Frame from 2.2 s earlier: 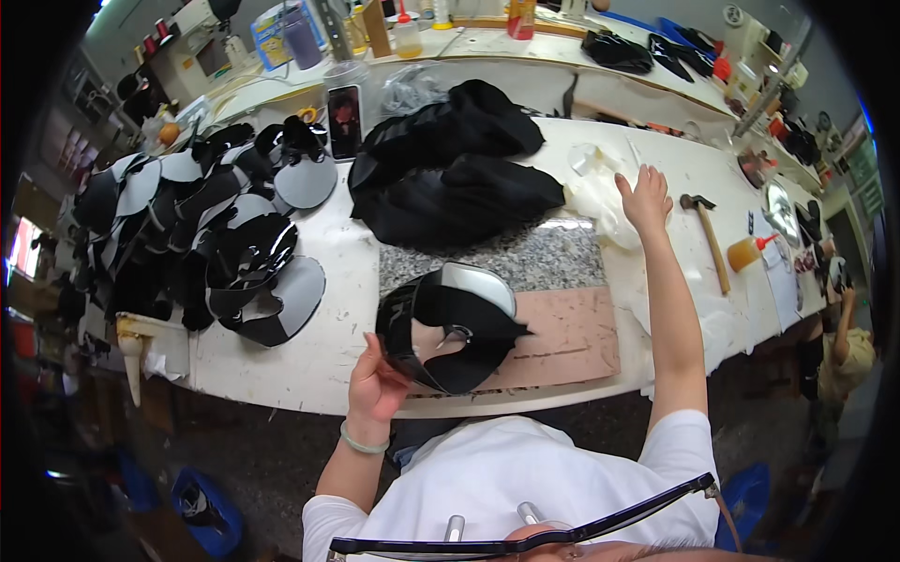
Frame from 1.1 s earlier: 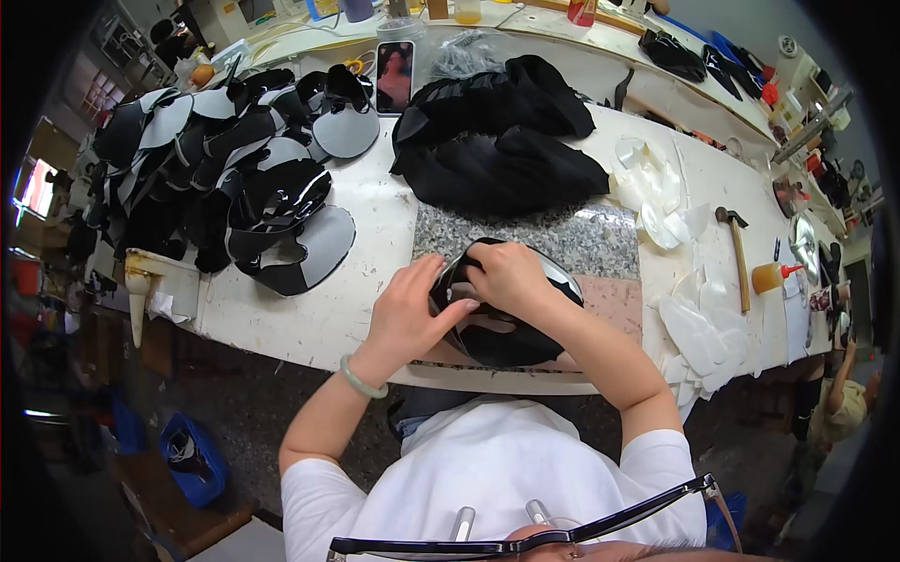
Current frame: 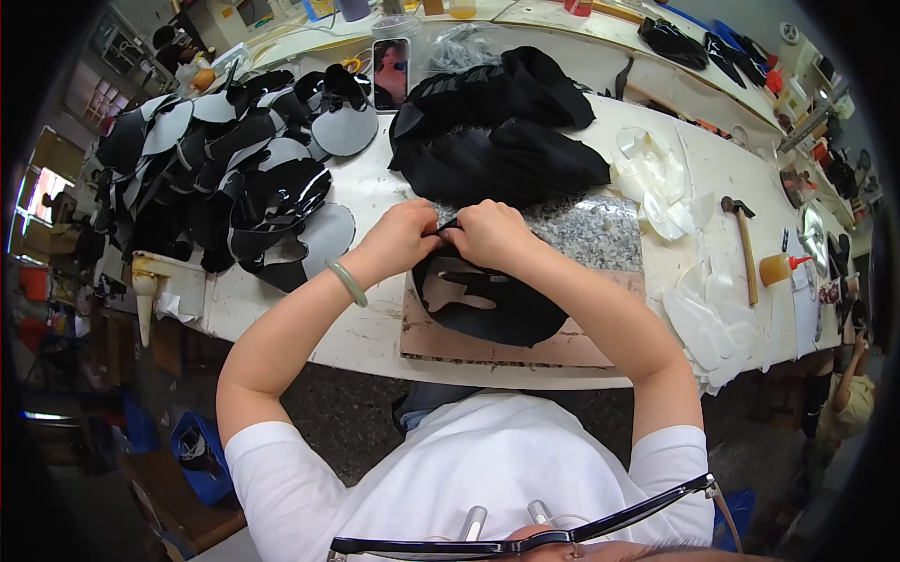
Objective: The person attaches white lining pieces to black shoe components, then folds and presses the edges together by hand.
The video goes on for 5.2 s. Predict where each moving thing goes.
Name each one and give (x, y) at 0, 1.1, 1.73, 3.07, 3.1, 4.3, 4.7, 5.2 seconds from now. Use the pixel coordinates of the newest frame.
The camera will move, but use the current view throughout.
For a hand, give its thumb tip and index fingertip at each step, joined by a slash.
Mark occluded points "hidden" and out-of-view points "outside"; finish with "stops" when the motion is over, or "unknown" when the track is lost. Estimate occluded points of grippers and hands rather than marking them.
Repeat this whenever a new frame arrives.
black patent shoe upper: (489, 298) (496, 364) (559, 334) (575, 330) (572, 329) (574, 314) (569, 318) (576, 296)
left hand: (429, 241)/(435, 224) (443, 354)/(454, 343) (532, 311)/(532, 293) (546, 317)/(579, 264) (547, 317)/(580, 266) (534, 294)/(563, 284) (572, 287)/(592, 257) (569, 243)/(563, 224)
right hand: (451, 238)/(469, 233) (471, 331)/(481, 322) (552, 307)/(548, 285) (597, 294)/(598, 286) (594, 301)/(595, 293) (596, 281)/(606, 284) (594, 285)/(607, 283) (579, 275)/(587, 264)

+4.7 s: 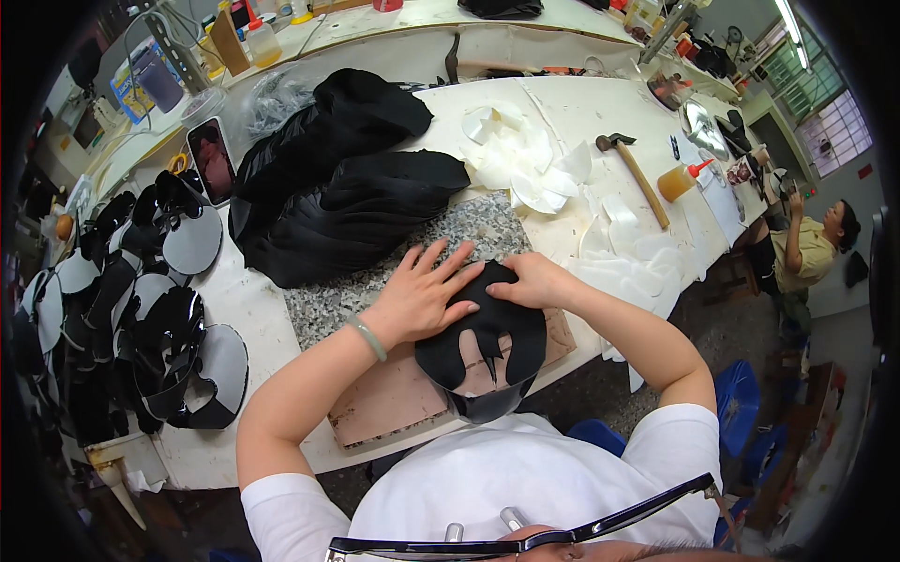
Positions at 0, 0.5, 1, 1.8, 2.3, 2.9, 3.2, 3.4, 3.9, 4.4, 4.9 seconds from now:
black patent shoe upper: (482, 337) (476, 326) (440, 358) (447, 362) (439, 373) (438, 383) (441, 381) (449, 365) (454, 372) (448, 377) (453, 386)
left hand: (471, 308)/(479, 269) (446, 278)/(433, 258) (383, 348)/(371, 339) (420, 339)/(418, 297) (427, 342)/(419, 323) (443, 340)/(435, 324) (437, 332)/(438, 320) (432, 338)/(435, 327) (442, 343)/(436, 335) (447, 340)/(449, 325) (460, 348)/(457, 340)
right hand: (492, 294)/(506, 282) (470, 306)/(475, 287) (422, 326)/(440, 309) (456, 322)/(457, 301) (472, 331)/(477, 317) (492, 352)/(498, 312) (521, 365)/(525, 345) (542, 341)/(539, 332) (520, 332)/(520, 311) (498, 341)/(490, 316) (494, 340)/(489, 321)

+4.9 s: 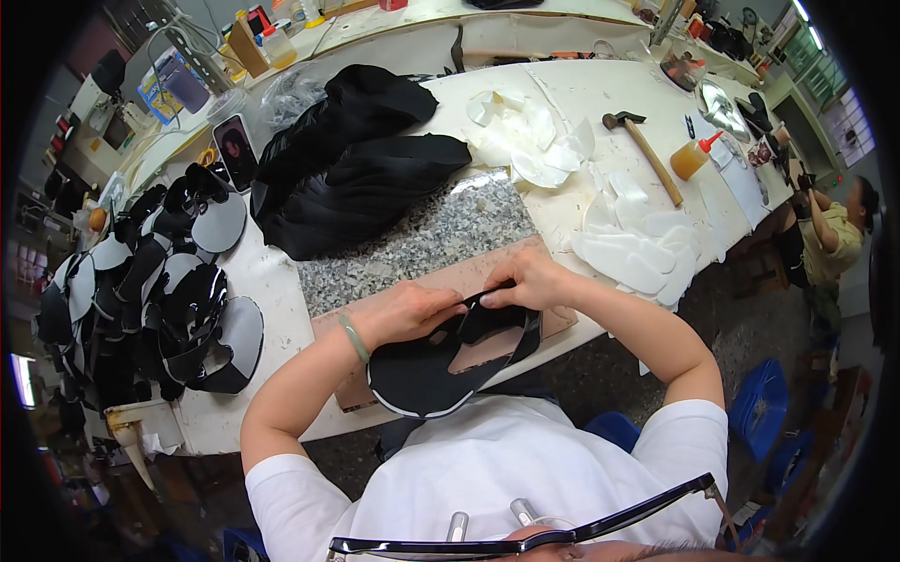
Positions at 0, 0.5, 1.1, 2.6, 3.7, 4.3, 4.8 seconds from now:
black patent shoe upper: (450, 354) (474, 331) (478, 318) (445, 261) (469, 329) (427, 302) (422, 320)
left hand: (458, 315)/(455, 308) (454, 271)/(447, 262) (437, 250)/(439, 253) (467, 352)/(462, 338) (487, 351)/(476, 338) (408, 336)/(407, 312) (419, 342)/(413, 311)
right hand: (492, 310)/(490, 292) (497, 259)/(496, 253) (480, 233)/(477, 226) (508, 353)/(512, 336) (516, 339)/(515, 331) (490, 357)/(493, 342) (472, 335)/(470, 327)

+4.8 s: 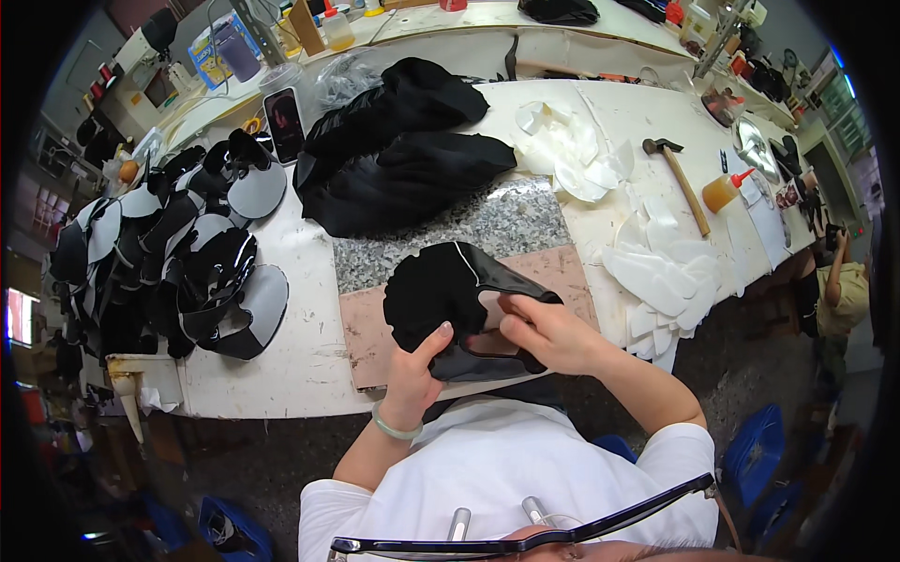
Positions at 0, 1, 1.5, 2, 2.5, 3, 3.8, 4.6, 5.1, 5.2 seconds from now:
black patent shoe upper: (457, 306) (454, 257) (468, 203) (492, 226) (484, 254) (494, 254) (492, 272) (489, 243) (512, 234) (519, 242)
left hand: (451, 326)/(449, 296) (418, 237)/(405, 198) (478, 268)/(479, 258) (488, 297)/(481, 284) (468, 293)/(460, 283) (460, 290)/(453, 277) (461, 304)/(456, 303) (469, 296)/(464, 276) (491, 300)/(479, 291) (495, 308)/(482, 296)
right hand: (503, 327)/(501, 321) (518, 237)/(507, 242) (495, 230)/(498, 212) (487, 247)/(497, 234) (486, 278)/(484, 257) (473, 293)/(476, 266) (482, 290)/(478, 295) (514, 276)/(495, 227) (533, 289)/(524, 229) (548, 297)/(534, 235)

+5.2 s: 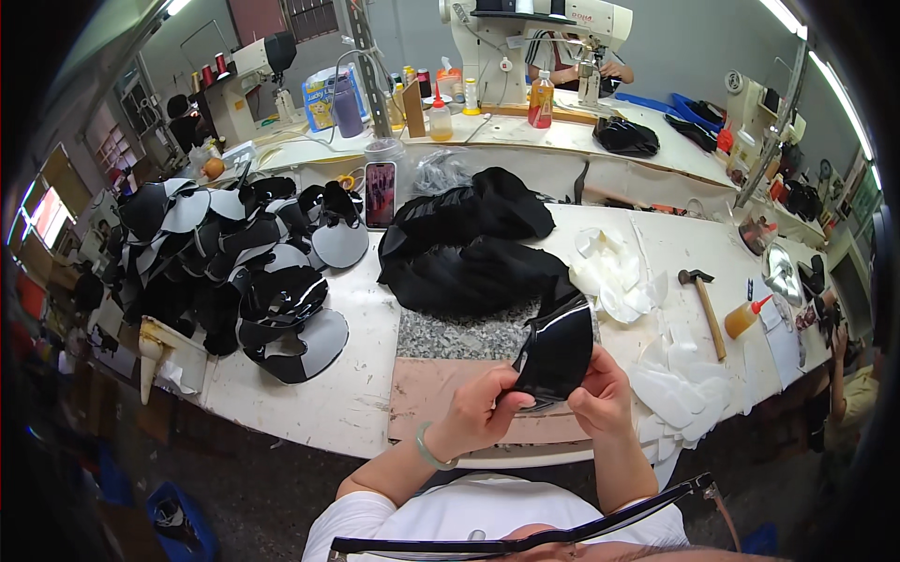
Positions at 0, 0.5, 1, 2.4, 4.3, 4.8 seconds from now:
black patent shoe upper: (557, 348) (677, 173) (659, 210) stops
black patent shoe upper: (283, 296) (283, 296) (283, 296) (427, 352) (474, 400) (475, 412)
left hand: (529, 396)/(521, 385) (476, 420)/(470, 387) (364, 483)/(373, 471) (452, 389)/(425, 334) (474, 443)/(475, 431) (480, 429)/(479, 429)
right hand: (573, 392)/(570, 344) (662, 182)/(675, 170) (531, 365)/(518, 330) (473, 396)/(472, 380) (500, 443)/(503, 432) (508, 434)/(512, 426)

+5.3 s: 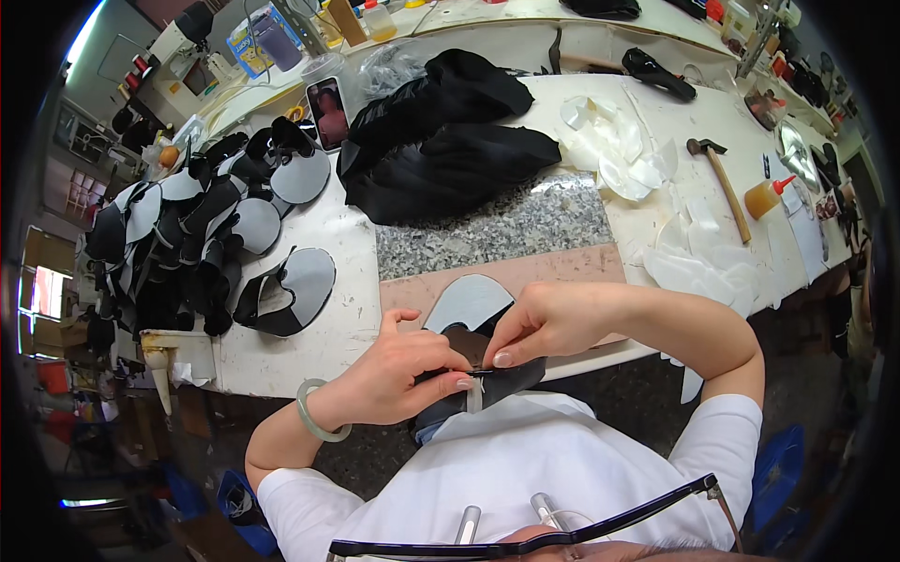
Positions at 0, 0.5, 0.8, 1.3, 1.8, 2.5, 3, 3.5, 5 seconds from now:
black patent shoe upper: (474, 344) (471, 348) (471, 343) (485, 361) (490, 399) (538, 365) (616, 303) (517, 276) (619, 237)
white lining piece: (683, 274) (683, 274) (683, 274) (683, 274) (683, 274) (683, 274) (677, 274) (672, 274) (684, 301)
left hand: (466, 390)/(463, 381) (456, 379)/(458, 379) (459, 377)/(465, 370) (460, 376)/(461, 377) (479, 407)/(484, 404) (514, 447)/(508, 438) (575, 384)/(567, 377) (465, 183)/(482, 198) (623, 305)/(634, 279)
right hand: (501, 365)/(493, 365) (498, 374)/(495, 369) (490, 369)/(496, 364) (493, 369)/(497, 368) (506, 412)/(506, 394) (543, 454)/(544, 437) (716, 309)/(707, 268) (657, 299)/(665, 265) (677, 296)/(683, 265)

